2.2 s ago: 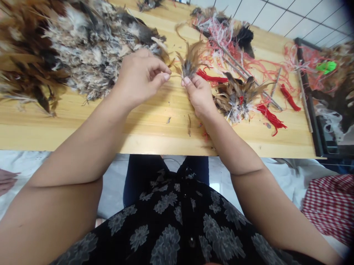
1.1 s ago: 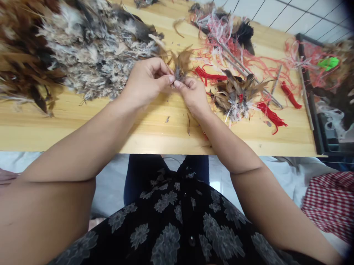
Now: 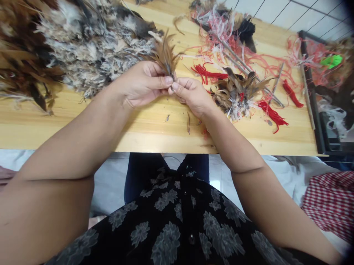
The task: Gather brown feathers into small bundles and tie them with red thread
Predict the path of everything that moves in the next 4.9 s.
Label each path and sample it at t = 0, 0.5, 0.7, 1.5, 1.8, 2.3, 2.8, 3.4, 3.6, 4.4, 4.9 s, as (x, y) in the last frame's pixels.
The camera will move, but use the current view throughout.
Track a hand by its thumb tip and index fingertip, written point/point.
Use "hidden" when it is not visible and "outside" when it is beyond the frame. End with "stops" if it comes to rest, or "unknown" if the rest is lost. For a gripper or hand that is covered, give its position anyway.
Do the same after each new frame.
small brown feather bundle: (167, 60) (160, 54) (162, 55) (153, 46) (163, 57) (170, 61) (165, 57) (163, 56) (160, 55) (195, 48) (191, 52)
left hand: (185, 87)/(172, 82) (177, 72)/(166, 74) (178, 76)/(169, 75) (173, 68)/(160, 65) (182, 77)/(169, 76) (182, 87)/(174, 77) (184, 82)/(169, 77) (179, 75)/(169, 78) (178, 76)/(164, 76) (177, 90)/(177, 83) (176, 84)/(170, 78)
right hand: (156, 73)/(170, 93) (156, 69)/(172, 85) (158, 67)/(170, 85) (167, 81)/(176, 68) (163, 78)/(170, 79) (160, 83)/(172, 91) (158, 75)/(167, 89) (157, 73)/(173, 87) (155, 75)/(167, 86) (187, 40)/(189, 73) (180, 56)/(185, 78)

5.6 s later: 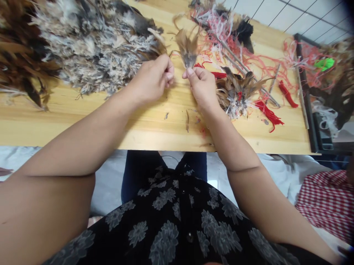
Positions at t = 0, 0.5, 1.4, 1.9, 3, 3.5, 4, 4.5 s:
small brown feather bundle: (189, 52) (177, 61) (183, 57) (178, 57) (174, 60) (164, 58) (215, 22) (246, 19)
single brown feather: (170, 84) (174, 80) (163, 50) hidden hidden hidden hidden hidden
left hand: (178, 82)/(170, 77) (171, 80)/(169, 80) (158, 63)/(161, 45) (188, 75)/(175, 79) (183, 78)/(171, 79) (182, 79)/(170, 75) (191, 84)/(193, 84) (201, 86)/(194, 79)
right hand: (183, 58)/(180, 79) (175, 73)/(173, 84) (179, 69)/(180, 82) (164, 65)/(176, 84) (160, 68)/(173, 88) (155, 71)/(171, 88) (198, 37)/(206, 57) (232, 32)/(231, 53)

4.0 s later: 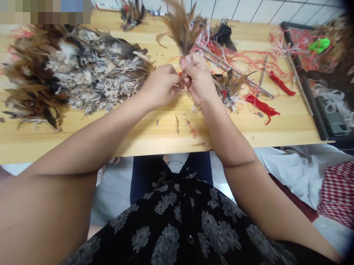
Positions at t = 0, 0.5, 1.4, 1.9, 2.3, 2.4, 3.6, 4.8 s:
small brown feather bundle: (184, 35) (210, 26) (170, 58) (166, 67) (165, 68) (165, 68) (170, 67) (165, 73)
left hand: (178, 91)/(180, 90) (190, 90)/(182, 85) (168, 82)/(164, 82) (169, 82)/(158, 80) (170, 83)/(158, 79) (171, 81)/(157, 79) (168, 90)/(163, 91) (175, 89)/(171, 94)
right hand: (174, 50)/(184, 65) (203, 39)/(204, 57) (175, 73)/(173, 84) (168, 81)/(171, 90) (168, 78)/(173, 87) (169, 77)/(173, 87) (176, 76)/(178, 86) (181, 81)/(178, 86)

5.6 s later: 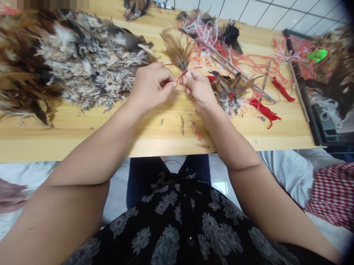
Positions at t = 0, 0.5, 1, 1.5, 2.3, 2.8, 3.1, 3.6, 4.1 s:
small brown feather bundle: (180, 56) (164, 94) (180, 52) (174, 50) (174, 57) (174, 58) (176, 59) (176, 56) (161, 96)
piece of red thread: (181, 75) (170, 90) (177, 74) (173, 79) (174, 80) (175, 76) (173, 74) (174, 73) (167, 93)
left hand: (180, 84)/(171, 86) (173, 86)/(166, 86) (181, 77)/(164, 78) (179, 77)/(161, 77) (185, 87)/(174, 77) (178, 77)/(167, 73) (177, 79)/(167, 71) (175, 76)/(165, 66) (169, 85)/(161, 76)
right hand: (180, 71)/(182, 84) (170, 94)/(173, 100) (170, 80)/(181, 83) (165, 81)/(174, 83) (166, 84)/(176, 85) (168, 83)/(176, 85) (168, 78)/(176, 82) (168, 81)/(179, 85) (169, 94)/(169, 102)

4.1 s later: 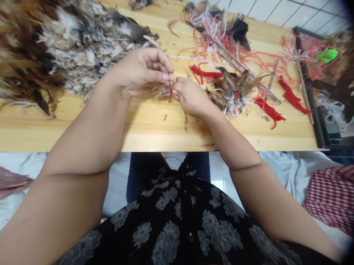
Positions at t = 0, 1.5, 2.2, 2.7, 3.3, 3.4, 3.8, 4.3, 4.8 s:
small brown feather bundle: (164, 91) (181, 45) (177, 48) (179, 54) stops
piece of red thread: (171, 88) (187, 66) (182, 71) (178, 64) (179, 73) (179, 73) (178, 71) (179, 72) (177, 69)
left hand: (174, 80)/(166, 70) (186, 60)/(170, 69) (190, 75)/(179, 66) (178, 71)/(175, 63) (179, 74)/(176, 70) (177, 74)/(175, 69) (174, 73)/(175, 67) (171, 75)/(173, 69) (171, 72)/(176, 70)
right hand: (173, 90)/(173, 98) (180, 68)/(189, 75) (175, 72)/(182, 77) (175, 72)/(181, 79) (179, 73)/(183, 77) (179, 73)/(183, 78) (176, 72)/(182, 78) (178, 71)/(183, 78) (175, 74)/(181, 80)

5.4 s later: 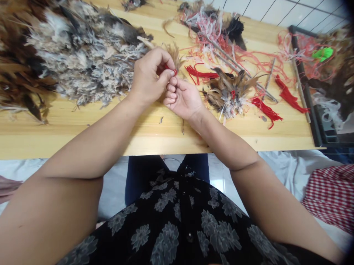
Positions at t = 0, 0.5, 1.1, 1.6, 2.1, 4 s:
small brown feather bundle: (174, 58) (176, 62) (168, 57) (173, 60) (176, 62) (162, 78)
piece of red thread: (174, 72) (175, 73) (171, 71) (174, 77) (177, 77) (173, 85)
left hand: (172, 74)/(169, 71) (177, 77)/(167, 71) (175, 71)/(164, 67) (172, 78)/(170, 76) (175, 77)/(172, 74) (175, 78)/(175, 88)
right hand: (171, 76)/(175, 83) (171, 74)/(174, 84) (171, 69)/(174, 72) (169, 72)/(174, 76) (174, 77)/(176, 80) unknown

